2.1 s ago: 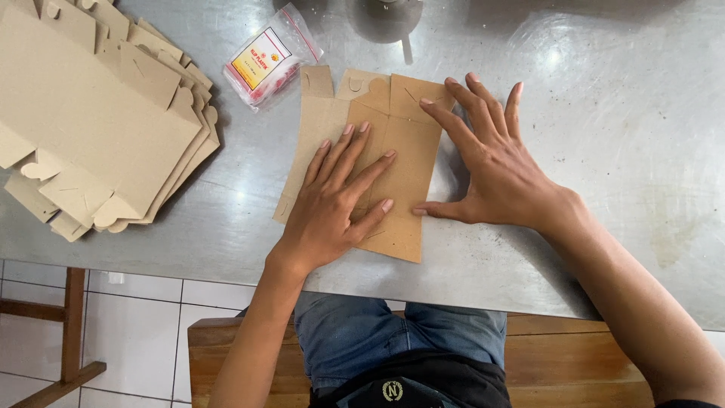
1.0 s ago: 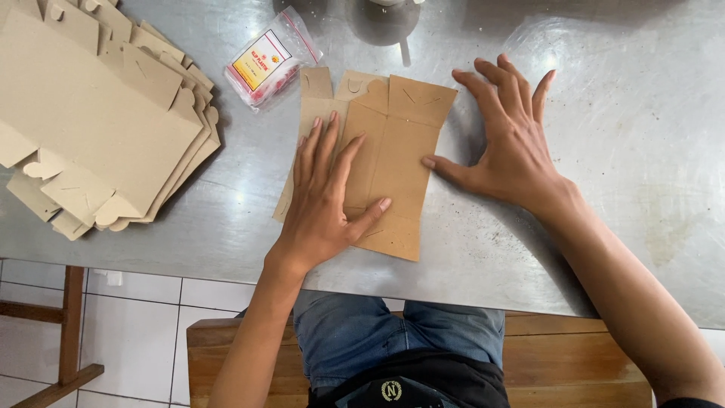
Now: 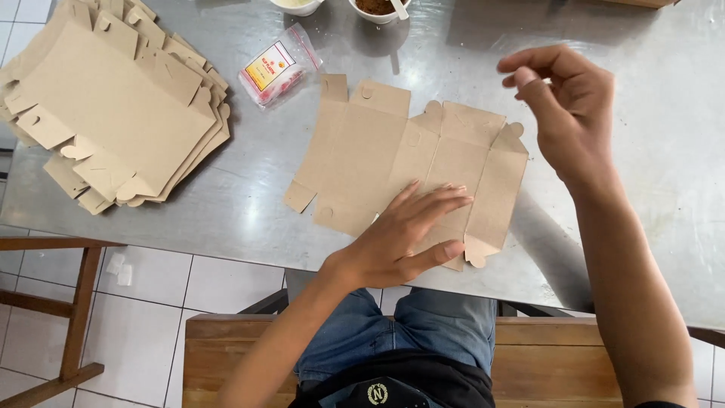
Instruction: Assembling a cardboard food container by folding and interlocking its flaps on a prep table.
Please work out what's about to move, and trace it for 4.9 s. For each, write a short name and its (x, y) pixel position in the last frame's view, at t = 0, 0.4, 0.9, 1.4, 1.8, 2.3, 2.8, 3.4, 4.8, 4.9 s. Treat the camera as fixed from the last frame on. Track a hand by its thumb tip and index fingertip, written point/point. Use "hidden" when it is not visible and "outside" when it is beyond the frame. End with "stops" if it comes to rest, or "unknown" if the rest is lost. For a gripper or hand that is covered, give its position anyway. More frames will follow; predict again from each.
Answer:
brown cardboard food box blank: (410, 168) (407, 172) (404, 176) (404, 177) (443, 177) (453, 180) stops
left hand: (459, 247)/(470, 205) (339, 165)/(304, 128) (325, 167)/(307, 136) (310, 168)/(309, 137) (394, 160)/(407, 140) (398, 134)/(389, 136) (404, 139)/(386, 131) (410, 143)/(385, 133) (400, 158)/(390, 114) (401, 144)/(388, 112)
right hand: (522, 71)/(506, 68) (443, 160)/(439, 151) (434, 159)/(427, 141) (429, 160)/(412, 148) (465, 119)/(448, 120) (488, 140)/(494, 146) (497, 97)/(479, 117) (463, 144)/(477, 138) (475, 122)/(478, 130) (475, 122)/(477, 132)

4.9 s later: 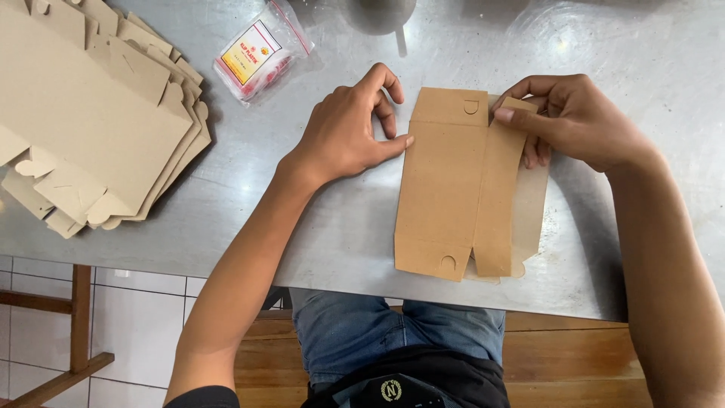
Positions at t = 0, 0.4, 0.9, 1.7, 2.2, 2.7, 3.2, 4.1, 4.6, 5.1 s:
left hand: (408, 144)/(392, 106) (413, 145)/(395, 108) (398, 218)/(409, 123) (411, 125)/(396, 100) (419, 188)/(411, 110) (417, 238)/(444, 119) (410, 135)/(411, 73) (415, 209)/(441, 86) (418, 214)/(450, 99) (414, 144)/(424, 60)
right hand: (496, 114)/(496, 125) (493, 113)/(495, 124) (494, 110)/(494, 123) (494, 112)/(491, 121) (498, 111)/(492, 116) (498, 103)/(494, 107) stops

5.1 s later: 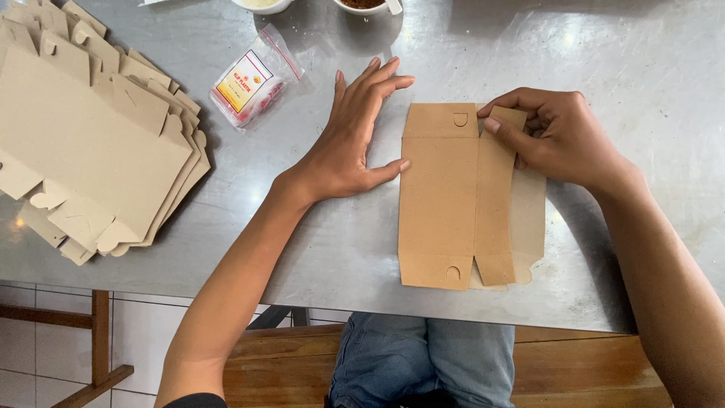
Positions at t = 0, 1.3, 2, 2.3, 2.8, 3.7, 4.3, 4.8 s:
brown cardboard food box blank: (471, 197) (430, 201) (408, 204) (402, 192) (418, 158) (442, 114) (419, 109) (418, 109)
left hand: (407, 164)/(411, 84) (325, 260)/(324, 208) (319, 154)/(328, 100) (434, 203)/(453, 149) (442, 276)/(475, 210) (465, 156)/(476, 145) (467, 155)/(476, 148) (471, 156)/(479, 151)
right hand: (488, 123)/(486, 122) (488, 151)/(494, 106) (487, 194)/(490, 189) (493, 158)/(489, 155) (529, 98)/(525, 73) (500, 148)/(505, 141) (488, 150)/(502, 148) (497, 155)/(489, 105)

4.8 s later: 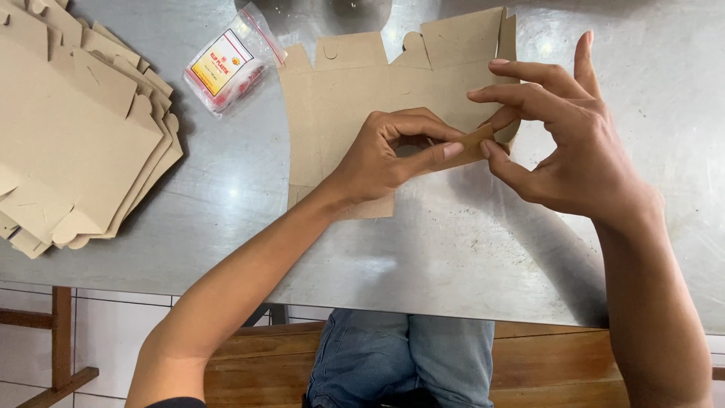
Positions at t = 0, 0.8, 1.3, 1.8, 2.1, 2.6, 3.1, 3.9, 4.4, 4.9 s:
brown cardboard food box blank: (406, 97) (403, 99) (411, 101) (407, 125) (421, 139) (408, 99) (438, 101) (433, 106) (429, 103) (415, 102)
left hand: (458, 148)/(467, 144) (459, 153)/(458, 152) (469, 177)/(466, 175) (452, 151)/(408, 35) (435, 127)/(433, 69) (438, 133)/(441, 130) (451, 148)/(420, 100) (455, 165)/(467, 130) (454, 169)/(463, 130) (448, 166)/(450, 100)
right hand: (484, 148)/(478, 95) (531, 90)/(518, 75) (544, 65)/(533, 19) (512, 140)/(508, 56) (526, 137)/(505, 55) (539, 99)/(498, 74) (494, 147)/(510, 141) (490, 140)/(520, 137) (495, 140)/(506, 136) (486, 139)/(490, 80)

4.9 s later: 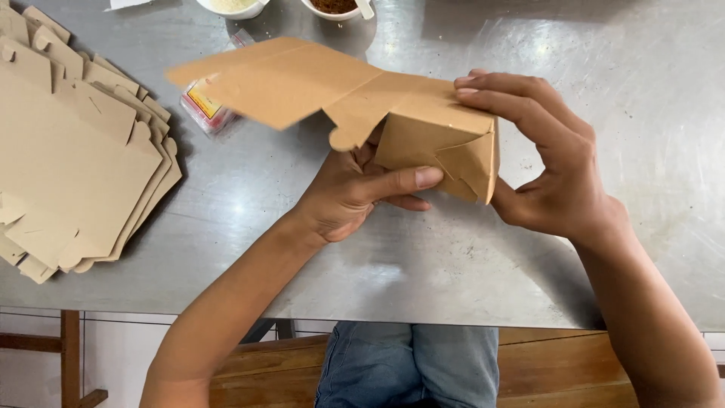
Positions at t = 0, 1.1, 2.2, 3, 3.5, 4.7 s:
brown cardboard food box blank: (397, 119) (402, 125) (452, 93) (390, 127) (395, 130) (398, 123)
left hand: (431, 179)/(432, 115) (428, 181)/(434, 160) (476, 250)/(490, 209) (436, 155)/(445, 155) (411, 127)/(421, 117) (428, 153)/(429, 136)
right hand: (467, 151)/(465, 96) (446, 151)/(461, 101) (505, 115)/(482, 119) (495, 110)/(495, 96) (464, 164)/(452, 141) (455, 146)/(470, 126)

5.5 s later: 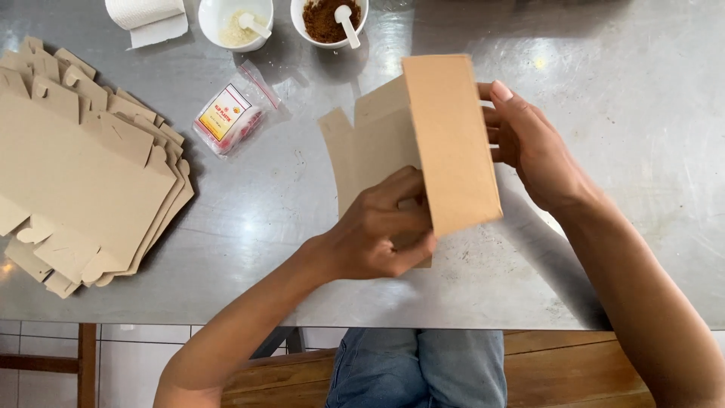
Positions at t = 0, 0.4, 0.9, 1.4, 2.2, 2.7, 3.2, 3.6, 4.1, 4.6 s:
brown cardboard food box blank: (425, 147) (431, 142) (428, 170) (402, 153) (399, 137) (395, 137) (392, 145) (391, 137) (426, 142) (386, 125)
left hand: (437, 228)/(407, 242) (428, 210)/(467, 215) (443, 228)/(455, 178) (439, 200)/(427, 178) (430, 176)/(426, 128) (422, 180)/(413, 139) (433, 169)/(435, 131) (418, 165)/(416, 141) (441, 243)/(424, 183) (397, 175)/(425, 155)
right hand: (497, 87)/(447, 97) (525, 124)/(455, 95) (461, 158)/(439, 145) (502, 174)/(496, 130) (456, 149)/(471, 147) (465, 135)/(483, 144) (460, 147)/(467, 158) (427, 218)/(462, 104) (457, 204)/(488, 108) (479, 117)/(466, 116)

